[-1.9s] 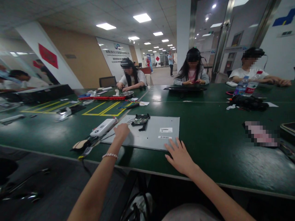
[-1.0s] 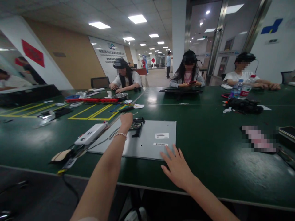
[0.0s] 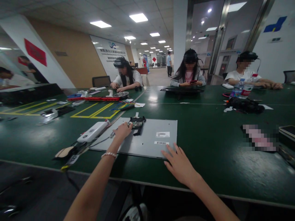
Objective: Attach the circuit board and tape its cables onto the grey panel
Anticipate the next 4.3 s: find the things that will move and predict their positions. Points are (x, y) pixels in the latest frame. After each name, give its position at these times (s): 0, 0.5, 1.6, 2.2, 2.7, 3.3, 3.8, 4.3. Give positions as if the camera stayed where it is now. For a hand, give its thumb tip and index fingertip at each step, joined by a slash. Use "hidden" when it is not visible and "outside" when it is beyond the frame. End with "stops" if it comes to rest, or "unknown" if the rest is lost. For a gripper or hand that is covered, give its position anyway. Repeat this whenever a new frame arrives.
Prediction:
grey metal panel: (140, 138) (144, 140) (152, 148) (161, 150) (174, 151) (190, 150) (187, 149) (187, 149)
circuit board in black bracket with cables: (137, 123) (140, 125) (146, 133) (146, 133) (146, 133) (146, 133) (146, 133) (175, 134)
right hand: (166, 163)/(162, 152) (175, 164)/(168, 156) (195, 154)/(195, 142) (208, 148)/(207, 139) (226, 147)/(226, 139) (236, 146)/(240, 137) (224, 142)/(225, 130) (185, 139)/(181, 121)

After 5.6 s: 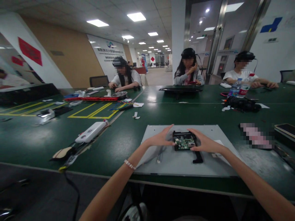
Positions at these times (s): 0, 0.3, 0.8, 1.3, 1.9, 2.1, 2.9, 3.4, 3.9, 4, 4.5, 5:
short white tape piece: (138, 117) (138, 117) (138, 117) (139, 117) hidden hidden hidden (186, 125) (190, 127) (191, 128) (190, 131) (190, 132)
left hand: (172, 144)/(173, 125) (145, 119)/(144, 113) (135, 117)/(136, 117) (135, 119)/(135, 120) (138, 116)/(138, 117) (141, 114)/(141, 116) (183, 129)/(185, 130) (184, 128)/(188, 127) (184, 135)/(182, 124) (184, 144)/(180, 126) (181, 152)/(179, 128) (182, 152)/(180, 129)
right hand: (192, 149)/(188, 129) (192, 149)/(188, 129) (191, 148)/(188, 130) (191, 148)/(188, 130) (191, 148)/(188, 129) (192, 147)/(189, 128) (194, 149)/(191, 129) (190, 129)/(187, 127) (192, 128)/(189, 127) (192, 128)/(189, 128) (190, 133)/(188, 134) (190, 134)/(189, 134)

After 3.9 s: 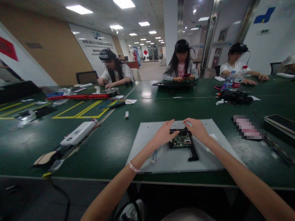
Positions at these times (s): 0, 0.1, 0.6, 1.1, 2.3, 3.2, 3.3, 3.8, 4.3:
short white tape piece: (184, 123) (185, 124) (184, 128) (184, 128) (180, 128) stops
long white tape strip: (127, 114) (127, 114) (127, 114) (127, 114) (127, 114) (149, 130) (151, 132) (158, 142) (161, 147)
left hand: (178, 132)/(175, 120) (178, 141)/(173, 123) (175, 149)/(173, 125) (176, 150)/(173, 126) (125, 118)/(127, 116) (147, 133)/(149, 135) (152, 139)/(153, 141) (159, 150)/(162, 150) (161, 156)/(165, 154)
right hand: (185, 124)/(183, 123) (185, 125)/(183, 124) (184, 129)/(182, 130) (184, 130)/(182, 130) (188, 125)/(185, 126) (184, 126)/(181, 124) (181, 129)/(176, 126) (170, 151)/(160, 143) (167, 154)/(158, 144)

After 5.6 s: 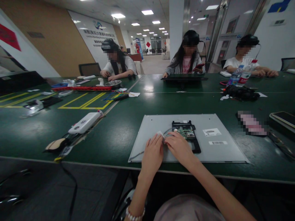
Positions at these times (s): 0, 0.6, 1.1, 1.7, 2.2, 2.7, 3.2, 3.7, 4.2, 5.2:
grey metal panel: (184, 137) (184, 137) (184, 137) (184, 136) (173, 135) (158, 133) (149, 132) (142, 132) (137, 133) (137, 133)
circuit board in black bracket with cables: (183, 131) (183, 131) (183, 131) (183, 131) (173, 131) (157, 128) (149, 127) (141, 126) (136, 126) (132, 117)
long white tape strip: (160, 134) (159, 134) (162, 141) (131, 110) stops
left hand: (160, 145)/(164, 137) (162, 139)/(163, 134) (163, 140)/(163, 133) (186, 154)/(187, 141) (182, 152)/(175, 137) (166, 144)/(155, 133) (157, 141)/(146, 131) (147, 139)/(137, 130) (141, 137)/(137, 135) (129, 123)/(126, 123)
right hand: (168, 143)/(164, 144) (164, 162)/(163, 143) (190, 161)/(183, 146) (236, 148)/(235, 139) (220, 148)/(219, 138) (192, 157)/(191, 144) (178, 159)/(179, 143) (167, 159)/(168, 144) (163, 160)/(163, 145) (161, 159)/(161, 145)

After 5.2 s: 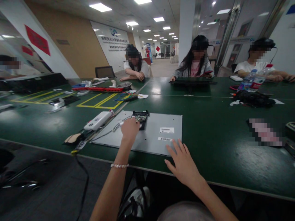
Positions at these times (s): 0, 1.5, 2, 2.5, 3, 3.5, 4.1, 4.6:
grey metal panel: (144, 133) (145, 134) (149, 136) (156, 138) (162, 141) (165, 141) (175, 142) (187, 143)
left hand: (138, 122)/(135, 122) (123, 117)/(120, 114) unknown
right hand: (167, 160)/(167, 146) (172, 159)/(168, 149) (177, 162)/(173, 152) (194, 146)/(198, 132) (210, 140)/(210, 131) (215, 141)/(215, 132) (230, 143)/(228, 134) (239, 143)/(239, 135)

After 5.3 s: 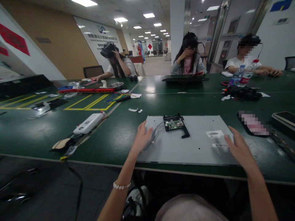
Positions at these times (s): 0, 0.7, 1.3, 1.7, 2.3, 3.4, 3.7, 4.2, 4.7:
circuit board in black bracket with cables: (174, 123) (174, 123) (181, 128) (184, 130) (183, 129) (186, 133) (184, 133) (184, 130) (185, 129)
left hand: (152, 128)/(148, 121) (169, 132)/(168, 112) (174, 137)/(175, 116) (177, 141)/(178, 119) (176, 140)/(177, 118) (177, 143)/(178, 120) (164, 124)/(165, 115) (142, 112)/(140, 113) (159, 109)/(161, 109)
right hand: (226, 136)/(228, 127) (219, 142)/(221, 133) (219, 143)/(221, 133) (213, 137)/(213, 126) (189, 139)/(185, 119) (192, 140)/(188, 120) (192, 131)/(190, 116) (193, 126)/(191, 116) (193, 126)/(191, 115)

